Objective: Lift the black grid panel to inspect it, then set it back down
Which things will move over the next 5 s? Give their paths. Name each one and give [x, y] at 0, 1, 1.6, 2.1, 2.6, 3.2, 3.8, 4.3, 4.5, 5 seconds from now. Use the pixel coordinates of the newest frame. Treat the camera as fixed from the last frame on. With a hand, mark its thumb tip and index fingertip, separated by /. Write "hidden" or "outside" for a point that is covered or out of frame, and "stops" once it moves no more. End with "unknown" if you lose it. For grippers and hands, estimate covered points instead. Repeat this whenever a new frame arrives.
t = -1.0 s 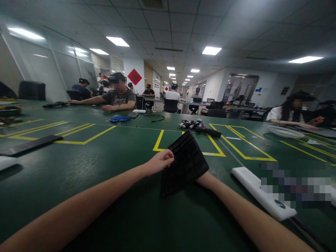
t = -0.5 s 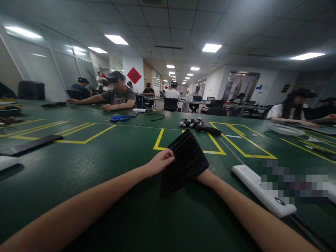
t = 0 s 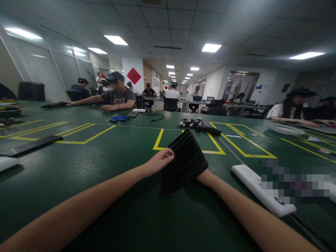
black grid panel: [184, 162] [183, 162] [123, 141] [120, 142] stops
left hand: [175, 158]/[174, 158] [175, 166]/[176, 156] [128, 141]/[120, 144] [160, 150]/[166, 145] [179, 175]/[183, 163] [164, 156]/[161, 154] [164, 151]/[163, 148] [171, 148]/[170, 148] [157, 136]/[158, 136] [128, 141]/[117, 143]

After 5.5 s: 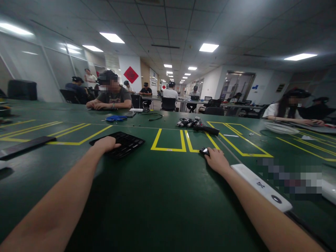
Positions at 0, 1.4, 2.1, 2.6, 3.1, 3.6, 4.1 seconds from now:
black grid panel: [119, 144] [185, 164] stops
left hand: [122, 142]/[112, 144] [170, 153]/[167, 157] [168, 162]/[170, 163] [170, 163]/[169, 165] [172, 162]/[171, 162] [175, 160]/[168, 165] [173, 160]/[172, 161]

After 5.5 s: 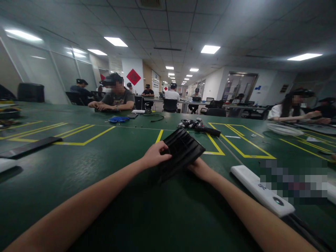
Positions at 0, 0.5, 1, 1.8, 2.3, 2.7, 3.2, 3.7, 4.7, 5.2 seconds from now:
black grid panel: [180, 154] [123, 143] [122, 144] [122, 144] [122, 144] [122, 143] [122, 142] [142, 138] [183, 165] [181, 166]
small black plastic bracket: hidden [208, 153] [212, 155] [207, 153] [207, 153] [208, 152] [208, 152] [201, 151] hidden hidden
left hand: [169, 154]/[166, 150] [128, 142]/[117, 145] [157, 154]/[165, 150] [170, 159]/[168, 158] [152, 142]/[152, 145] [119, 135]/[121, 135] [116, 144]/[121, 140] [137, 142]/[134, 142] [173, 168]/[172, 160] [159, 157]/[163, 153]
right hand: [186, 162]/[181, 154] [209, 154]/[211, 150] [181, 164]/[185, 153] [208, 155]/[210, 151] [209, 155]/[210, 152] [209, 155]/[210, 151] [209, 154]/[210, 150] [200, 154]/[201, 147] unknown

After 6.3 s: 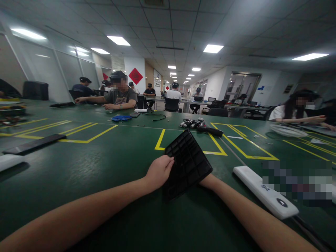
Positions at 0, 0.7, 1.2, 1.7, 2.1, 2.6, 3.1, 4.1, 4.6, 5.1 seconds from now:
black grid panel: [187, 165] [188, 164] [188, 164] [188, 164] [133, 134] [122, 141] [122, 141] [122, 141] [122, 141] hidden
small black plastic bracket: hidden hidden hidden hidden [211, 149] [211, 152] [218, 155] [212, 153] stops
left hand: [174, 161]/[175, 165] [173, 160]/[175, 161] [172, 156]/[172, 157] [178, 164]/[175, 156] [136, 136]/[128, 140] [132, 136]/[132, 136] [159, 153]/[161, 152] [161, 153]/[157, 151] [139, 135]/[141, 137] unknown
right hand: [186, 170]/[178, 162] [186, 168]/[179, 160] [185, 168]/[178, 158] [184, 165]/[181, 150] [212, 152]/[213, 145] [208, 152]/[213, 145] unknown

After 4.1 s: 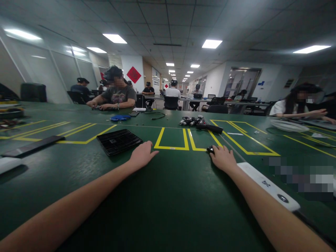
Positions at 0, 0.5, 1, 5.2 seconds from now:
black grid panel: [119, 142] [119, 142] hidden [185, 161]
left hand: [159, 152]/[154, 150] [136, 135]/[138, 136] unknown

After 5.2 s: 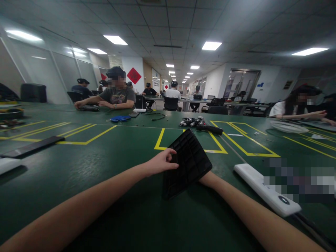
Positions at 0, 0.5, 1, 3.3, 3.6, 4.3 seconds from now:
black grid panel: [186, 162] [156, 135] [109, 143] [109, 144] [114, 142] [183, 162]
small black plastic bracket: hidden [200, 149] [211, 151] [211, 151] [210, 152] hidden
left hand: [178, 166]/[176, 155] [152, 139]/[146, 139] [115, 138]/[108, 142] [107, 136]/[99, 138] [113, 142]/[103, 145] [177, 163]/[174, 156]

